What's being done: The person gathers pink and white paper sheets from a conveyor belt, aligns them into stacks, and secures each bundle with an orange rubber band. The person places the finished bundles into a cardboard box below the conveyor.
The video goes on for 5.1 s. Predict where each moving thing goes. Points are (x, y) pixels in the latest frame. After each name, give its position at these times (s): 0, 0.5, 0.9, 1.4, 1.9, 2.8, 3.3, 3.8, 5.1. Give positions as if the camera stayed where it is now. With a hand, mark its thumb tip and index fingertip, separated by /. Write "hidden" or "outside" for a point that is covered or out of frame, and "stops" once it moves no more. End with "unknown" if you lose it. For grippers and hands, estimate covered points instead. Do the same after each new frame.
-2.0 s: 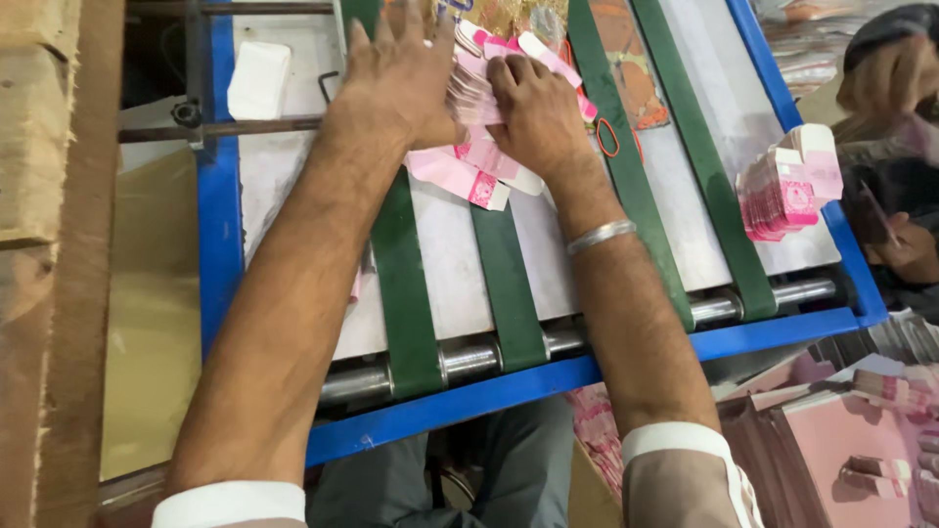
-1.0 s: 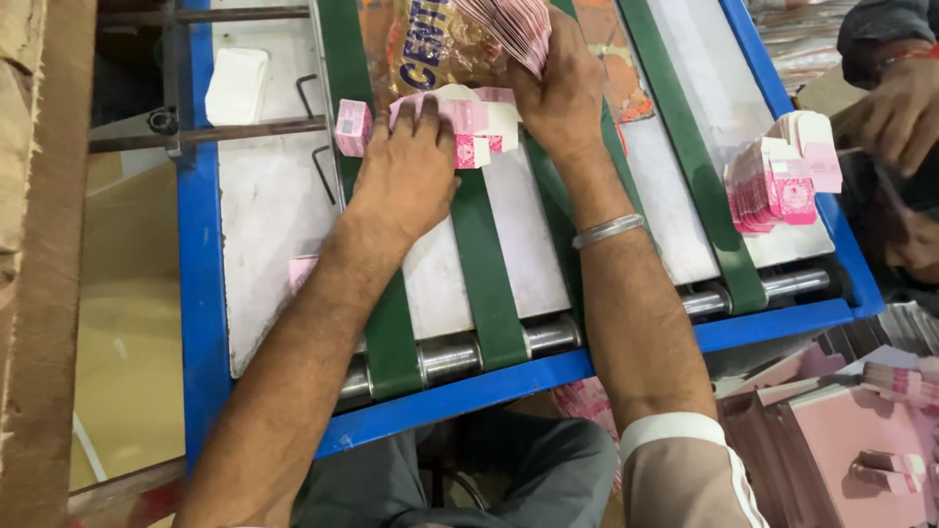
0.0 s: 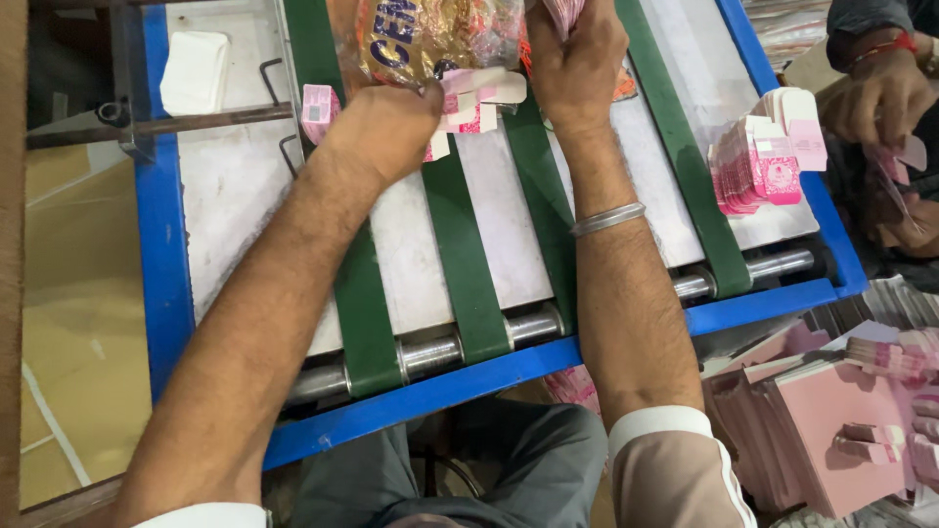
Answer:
stack of pink and white paper sheets: (563, 15) (570, 18) (570, 8) (567, 4) (565, 37) (482, 256) (501, 273) (521, 266) (512, 251)
small bunch of pink and white paper sheets: (469, 103) (465, 107) (470, 98) (488, 88) (492, 129) hidden hidden hidden hidden
left hand: (416, 119)/(428, 93) (434, 186)/(423, 111) (417, 138)/(414, 112) (464, 130)/(452, 90) (434, 140)/(445, 124) (431, 285)/(447, 276) (453, 294)/(466, 173) (456, 290)/(469, 225) (448, 290)/(466, 217)
right hand: (544, 3)/outside outside outside outside outside (477, 258)/(459, 208) (486, 237)/(474, 179) (617, 169)/(593, 130) (566, 260)/(568, 238)

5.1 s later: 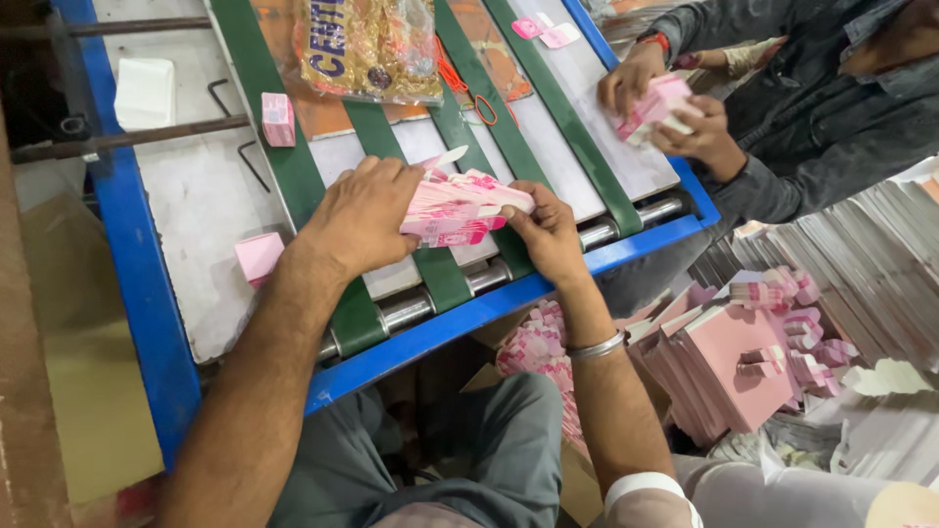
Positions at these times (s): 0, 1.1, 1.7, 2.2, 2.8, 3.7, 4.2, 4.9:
stack of pink and white paper sheets: (459, 205) (464, 210) (472, 204) (448, 212) (468, 210) (428, 198) (433, 193) (431, 204)
left hand: (411, 245)/(417, 179) (414, 239)/(418, 200) (415, 237)/(415, 198) (416, 232)/(416, 200) (431, 243)/(437, 199) (401, 239)/(404, 130) (406, 255)/(383, 140) (414, 271)/(411, 154)
right hand: (504, 208)/(502, 192) (518, 213)/(521, 195) (548, 206)/(553, 191) (597, 192)/(604, 172) (479, 203)/(468, 183) (455, 238)/(456, 157) (466, 234)/(473, 153) (448, 245)/(470, 158)

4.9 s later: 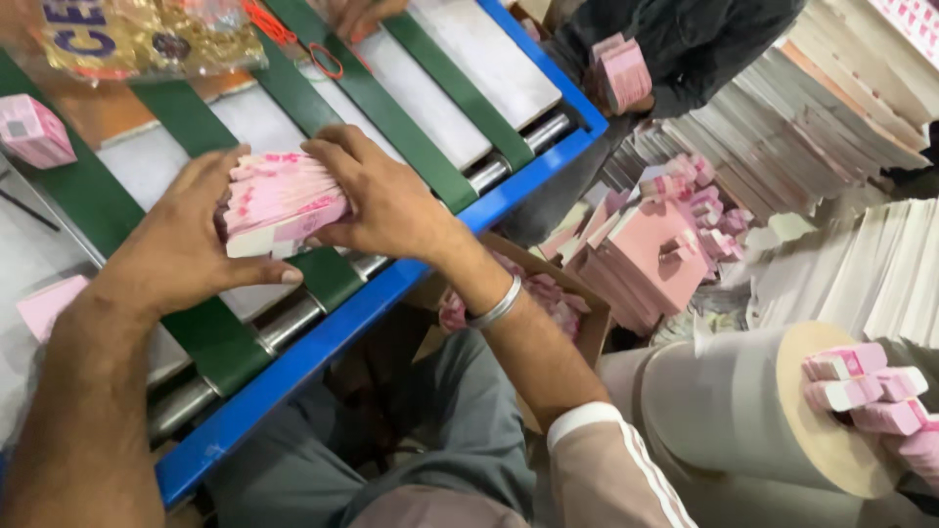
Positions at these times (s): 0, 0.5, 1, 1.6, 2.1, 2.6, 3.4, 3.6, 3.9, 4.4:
stack of pink and white paper sheets: (282, 202) (289, 200) (298, 204) (303, 204) (276, 196) (277, 206) (284, 194) (289, 189) (310, 190) (316, 201)
left hand: (289, 280)/(241, 151) (294, 266)/(229, 146) (291, 261)/(233, 141) (304, 266)/(260, 149) (272, 269)/(233, 188) (258, 279)/(203, 171) (293, 264)/(212, 154) (299, 254)/(216, 147) (325, 268)/(232, 148) (316, 259)/(267, 177)
right hand: (317, 241)/(304, 138) (328, 240)/(317, 127) (327, 247)/(331, 136) (329, 237)/(346, 126) (304, 239)/(306, 128) (313, 247)/(310, 127) (325, 235)/(328, 122) (332, 228)/(333, 114) (348, 238)/(342, 121) (343, 250)/(351, 130)

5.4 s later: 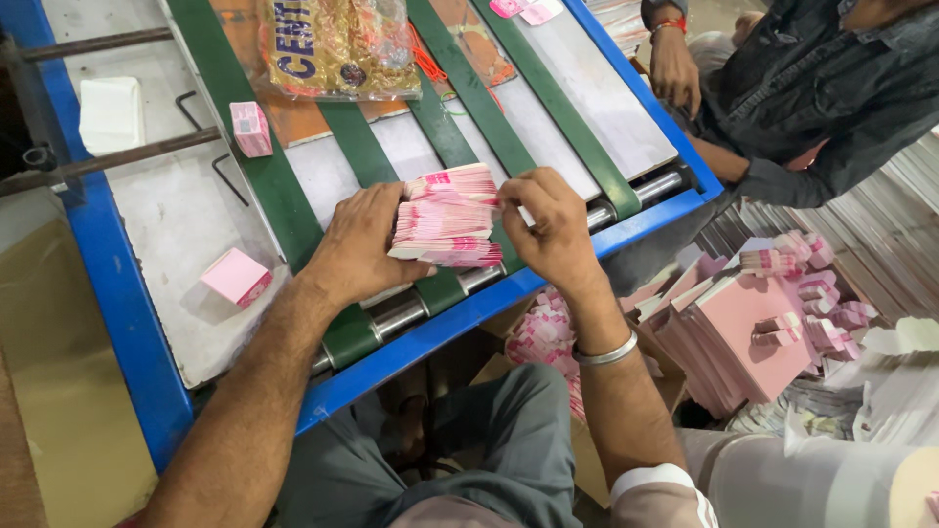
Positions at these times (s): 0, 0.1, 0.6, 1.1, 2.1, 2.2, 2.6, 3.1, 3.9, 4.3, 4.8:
pink and white paper sheet: hidden hidden hidden hidden hidden hidden hidden hidden (464, 147) (511, 87) hidden
left hand: (427, 275)/(412, 196) (428, 273)/(411, 193) (429, 272)/(411, 191) (428, 272)/(414, 190) (426, 273)/(404, 160) (428, 277)/(407, 164) (432, 271)/(400, 143) (424, 272)/(422, 159) (428, 278)/(438, 180) (431, 277)/(439, 183) (427, 272)/(417, 159)
right hand: (509, 204)/(504, 195) (514, 203)/(509, 194) (521, 199)/(522, 197) (516, 212)/(515, 210) (496, 223)/(502, 204) (493, 221)/(501, 203) (494, 220)/(504, 214) (497, 199)/(498, 194) (501, 151)/(499, 154) (547, 85)/(543, 89) (469, 164)/(456, 165)

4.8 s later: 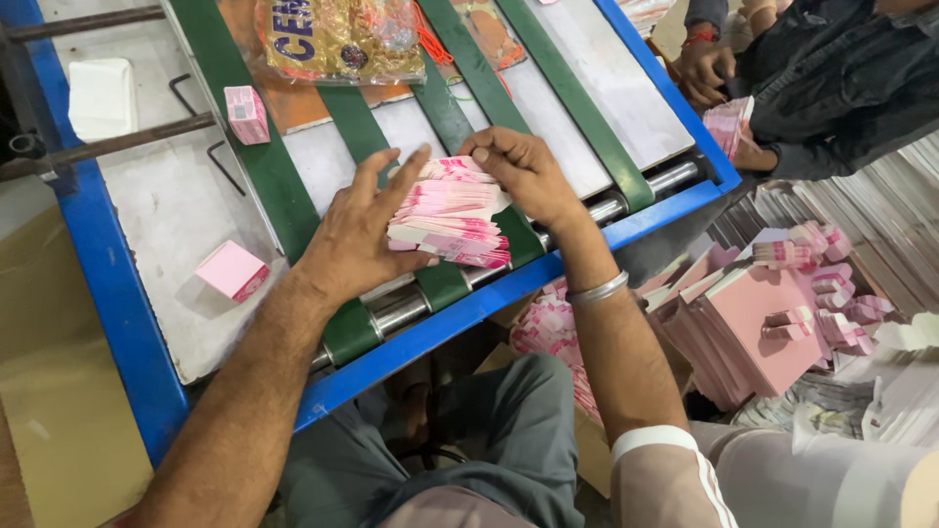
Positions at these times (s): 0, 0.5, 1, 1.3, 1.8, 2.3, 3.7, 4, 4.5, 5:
stack of pink and white paper sheets: (449, 211) (450, 213) (447, 210) (446, 208) (448, 206) (429, 208) (452, 193) (455, 195) (446, 185) (446, 185)
a few pink and white paper sheets: hidden hidden hidden hidden hidden hidden (502, 279) (530, 265) (475, 233) (530, 231)
left hand: (431, 266)/(421, 150) (429, 268)/(418, 151) (429, 267)/(398, 142) (436, 267)/(392, 131) (436, 259)/(397, 133) (412, 258)/(401, 136) (430, 248)/(410, 164) (426, 249)/(413, 171) (429, 250)/(405, 163) (421, 245)/(404, 171)
right hand: (476, 155)/(462, 156) (499, 227)/(481, 162) (505, 175)/(464, 145) (491, 179)/(474, 151) (469, 208)/(467, 158) (461, 239)/(458, 173) (517, 287)/(515, 272) (567, 253)/(564, 218) (498, 252)/(514, 224) (555, 251)/(575, 229)

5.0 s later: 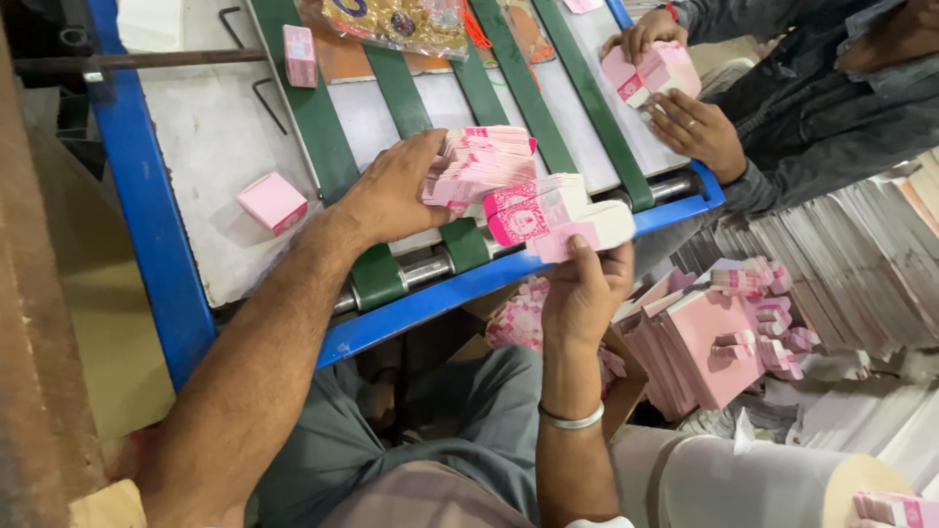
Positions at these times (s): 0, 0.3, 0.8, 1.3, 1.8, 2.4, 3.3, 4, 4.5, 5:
stack of pink and white paper sheets: (481, 164) (474, 162) (477, 160) (471, 176) (481, 166) (493, 171) (475, 178) (471, 181) stops
a few pink and white paper sheets: (558, 217) (510, 227) (485, 202) hidden hidden hidden hidden hidden hidden hidden
pink and white paper sheet: hidden hidden hidden hidden hidden hidden hidden hidden (449, 113) (431, 81)
left hand: (449, 219)/(444, 145) (455, 215)/(444, 139) (437, 209)/(445, 142) (422, 241)/(438, 141) (446, 230)/(442, 144) (449, 220)/(445, 148) (445, 233)/(437, 121) (443, 151)/(430, 108) (417, 105)/(405, 105) (438, 91)/(396, 37)
right hand: (579, 239)/(600, 220) (496, 271)/(504, 268) (453, 245)/(453, 228) (467, 232)/(458, 218) (468, 239)/(459, 212) (596, 126)/(570, 106) (490, 226)/(513, 142) (488, 220)/(516, 132) (487, 215)/(505, 148) (489, 215)/(506, 157)

